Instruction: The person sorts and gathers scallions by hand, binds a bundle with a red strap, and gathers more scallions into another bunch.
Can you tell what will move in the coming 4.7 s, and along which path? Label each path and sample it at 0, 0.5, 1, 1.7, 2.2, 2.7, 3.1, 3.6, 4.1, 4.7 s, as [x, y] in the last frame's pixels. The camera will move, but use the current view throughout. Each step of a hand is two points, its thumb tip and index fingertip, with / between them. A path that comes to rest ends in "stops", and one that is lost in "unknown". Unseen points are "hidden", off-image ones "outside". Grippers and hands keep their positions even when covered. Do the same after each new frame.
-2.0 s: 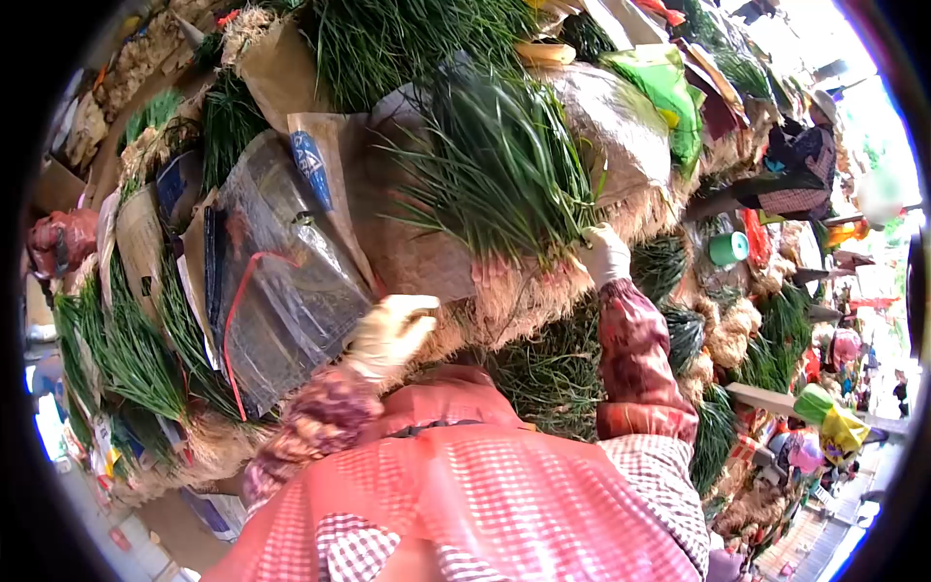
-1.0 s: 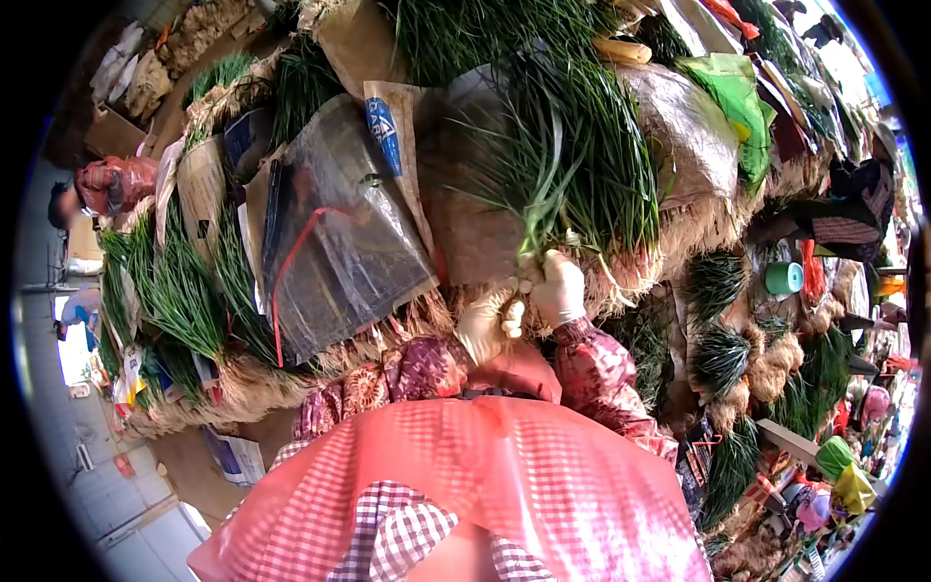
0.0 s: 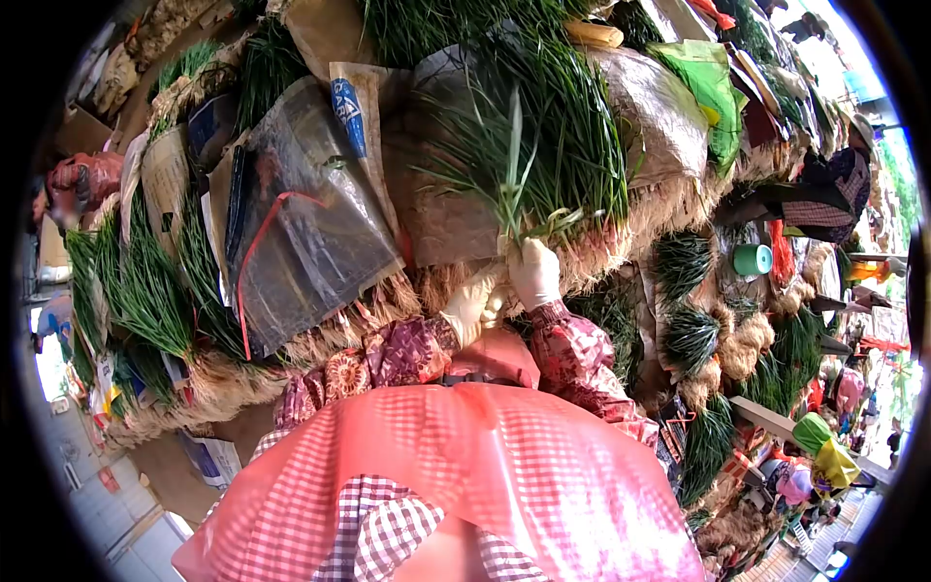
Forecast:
bunch of cleaned scallions: [512, 201] [474, 185] [484, 198] [480, 214] [486, 213] [484, 227] [479, 234] [500, 221] [481, 224] [514, 211]
left hand: [497, 268]/[514, 269] [465, 253]/[487, 248] [498, 273]/[506, 274] [487, 287]/[499, 282] [522, 274]/[528, 274] [506, 284]/[528, 282] [472, 304]/[498, 300] [532, 277]/[539, 283] [512, 269]/[527, 270] [554, 257]/[557, 252]
right hand: [511, 238]/[511, 247] [571, 322]/[581, 309] [541, 248]/[539, 245] [592, 305]/[601, 305] [538, 260]/[534, 256] [565, 310]/[565, 304] [569, 293]/[567, 300] [561, 240]/[559, 242] [599, 246]/[618, 252] [564, 226]/[562, 220]

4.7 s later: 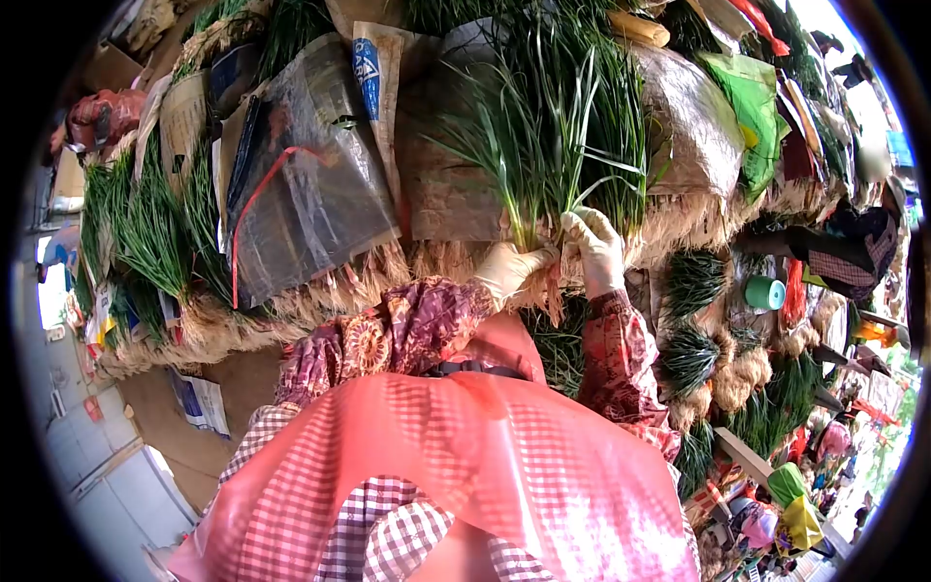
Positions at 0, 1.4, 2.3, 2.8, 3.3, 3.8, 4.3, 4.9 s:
bunch of cleaned scallions: [516, 196] [481, 201] [465, 202] [482, 207] [474, 214] [446, 203] [470, 222] [460, 225]
left hand: [551, 253]/[555, 248] [503, 271]/[507, 264] [493, 276]/[495, 278] [521, 274]/[526, 266] [492, 277]/[501, 273] [440, 282]/[463, 274] [504, 280]/[508, 283] [474, 281]/[485, 277]
right hand: [566, 221]/[566, 214] [591, 234]/[603, 229] [580, 321]/[598, 316] [542, 233]/[537, 234] [614, 230]/[606, 231] [547, 311]/[552, 319] [517, 249]/[514, 241] [501, 287]/[486, 265]

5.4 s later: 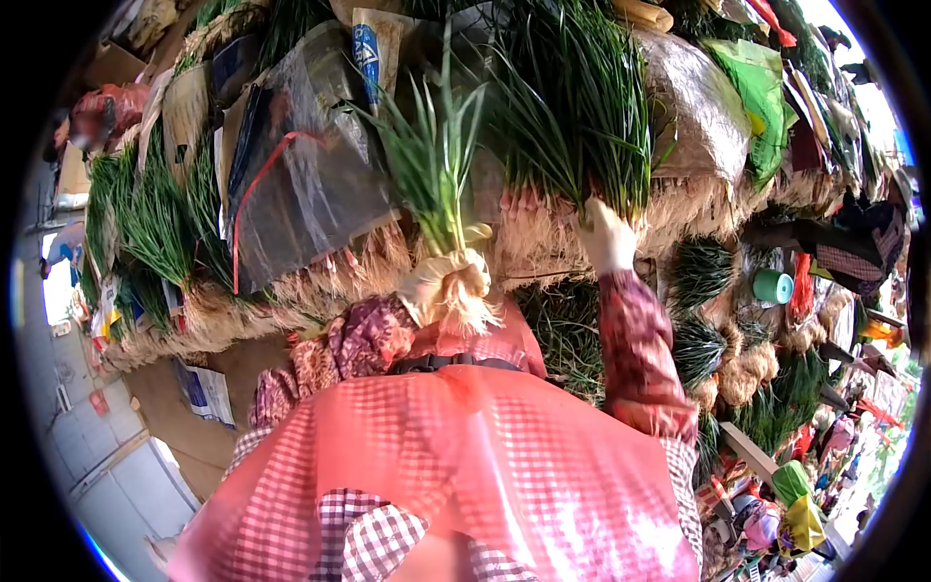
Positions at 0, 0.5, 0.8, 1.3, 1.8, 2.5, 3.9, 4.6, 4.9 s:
bunch of cleaned scallions: [439, 198] [470, 198] [404, 191] [427, 197] [435, 204] [452, 188] [431, 196] [416, 183] [463, 189]
left hand: [468, 257]/[479, 253] [496, 256]/[502, 250] [424, 259]/[437, 244] [456, 270]/[459, 263] [449, 269]/[460, 262] [488, 250]/[494, 244] [430, 274]/[449, 263] [447, 244]/[456, 230] [496, 260]/[503, 246]
right hand: [576, 228]/[585, 222] [551, 223]/[546, 225] [543, 315]/[558, 319] [465, 237]/[463, 243] [475, 249]/[469, 248] [537, 227]/[538, 230] [491, 225]/[486, 231] [544, 194]/[539, 192] [530, 217]/[525, 214]

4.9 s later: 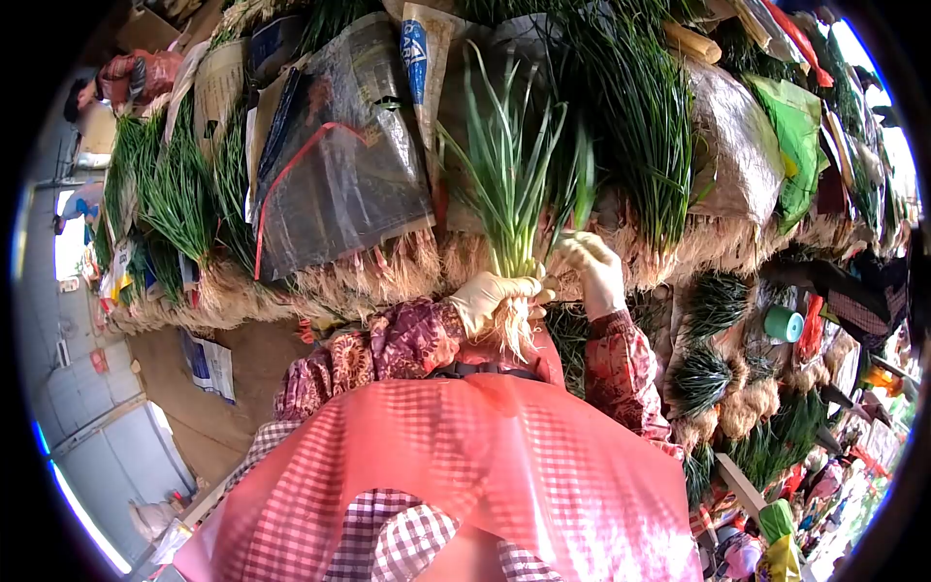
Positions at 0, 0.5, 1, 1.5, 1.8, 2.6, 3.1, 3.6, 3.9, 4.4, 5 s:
bunch of cleaned scallions: [512, 212] [499, 218] [441, 201] [313, 179] [183, 156] [293, 177] stops
bunch of cleaned scallions: hidden hidden hidden hidden hidden hidden hidden hidden hidden [500, 176] [442, 201]
left hand: [533, 285]/[541, 272] [517, 293]/[527, 278] [442, 283]/[457, 264] [318, 269]/[332, 250] [187, 216]/[199, 194] [312, 228]/[299, 211] [271, 248]/[265, 240] [233, 207]/[232, 185] [436, 193]/[447, 179] [486, 223]/[495, 215] [421, 244]/[431, 252]
right hand: [571, 245]/[565, 240] [626, 249]/[622, 245] [567, 249]/[560, 249] [394, 220]/[393, 219] [520, 245]/[511, 253] [538, 399]/[539, 399] [352, 157]/[332, 136] [465, 222]/[464, 207] [548, 202]/[559, 194] [571, 232]/[585, 204] [440, 224]/[442, 230]

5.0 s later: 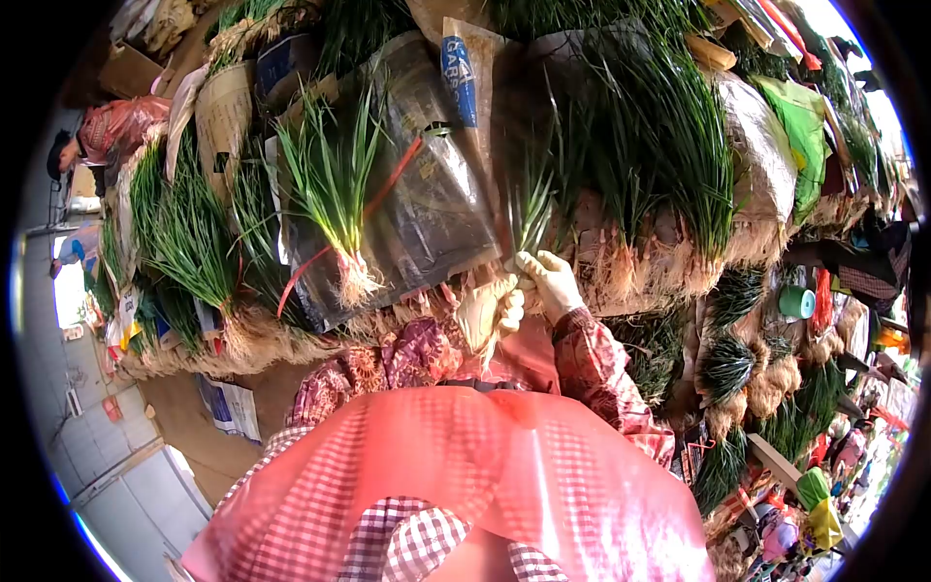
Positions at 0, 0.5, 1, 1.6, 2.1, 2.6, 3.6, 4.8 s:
bunch of cleaned scallions: [527, 233] [535, 243] [490, 226] [513, 248] [513, 240] [494, 252] [490, 246] [513, 224]
left hand: [511, 280]/[523, 287] [508, 303]/[507, 291] [480, 303]/[496, 300] [514, 289]/[524, 296] [533, 289]/[534, 278] [505, 309]/[507, 295] [483, 329]/[488, 310] [543, 282]/[548, 278]
right hand: [527, 258]/[523, 262] [517, 279]/[524, 277] [582, 389]/[596, 394] [565, 275]/[561, 280] [537, 265]/[537, 267] [606, 374]/[615, 362] [531, 233]/[541, 215] [588, 248]/[586, 253]

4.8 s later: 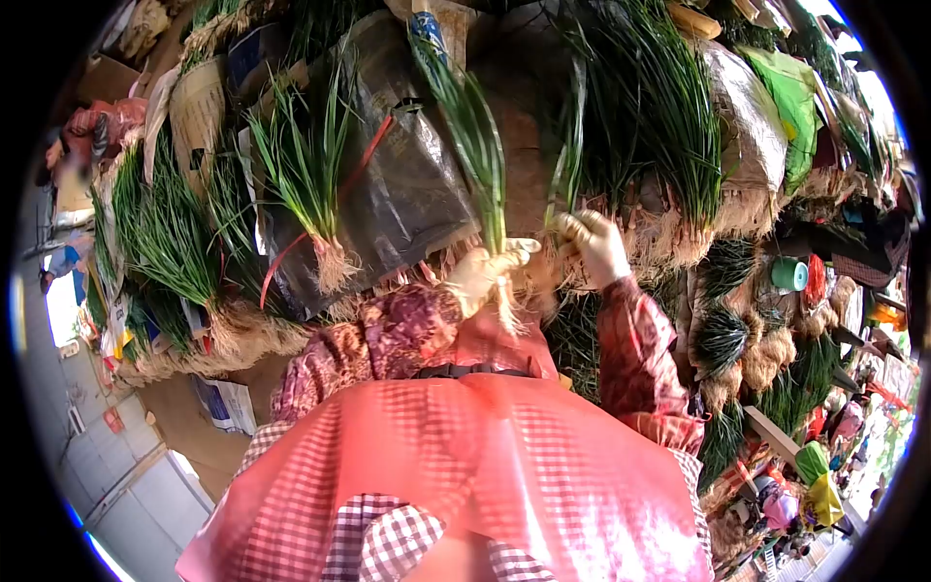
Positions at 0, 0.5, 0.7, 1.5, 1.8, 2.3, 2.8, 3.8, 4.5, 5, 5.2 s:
bunch of cleaned scallions: [487, 196] [520, 209] [504, 211] [465, 214] [452, 188] [452, 171] [477, 166] [432, 186] [482, 159] [449, 177] [454, 178]
left hand: [521, 255]/[527, 250] [529, 257]/[531, 259] [503, 269]/[511, 271] [474, 267]/[489, 260] [461, 267]/[462, 250] [472, 244]/[481, 230] [510, 250]/[520, 243] [447, 253]/[463, 233] [513, 218]/[520, 211] [471, 229]/[473, 223] [478, 241]/[481, 235]
right hand: [568, 218]/[566, 224] [552, 244]/[548, 243] [599, 299]/[600, 303] [488, 226]/[484, 230] [572, 326]/[585, 327] [581, 204]/[602, 207] [542, 217]/[553, 212] [570, 280]/[586, 281] [553, 249]/[554, 242] [587, 258]/[598, 259] [570, 223]/[587, 222]

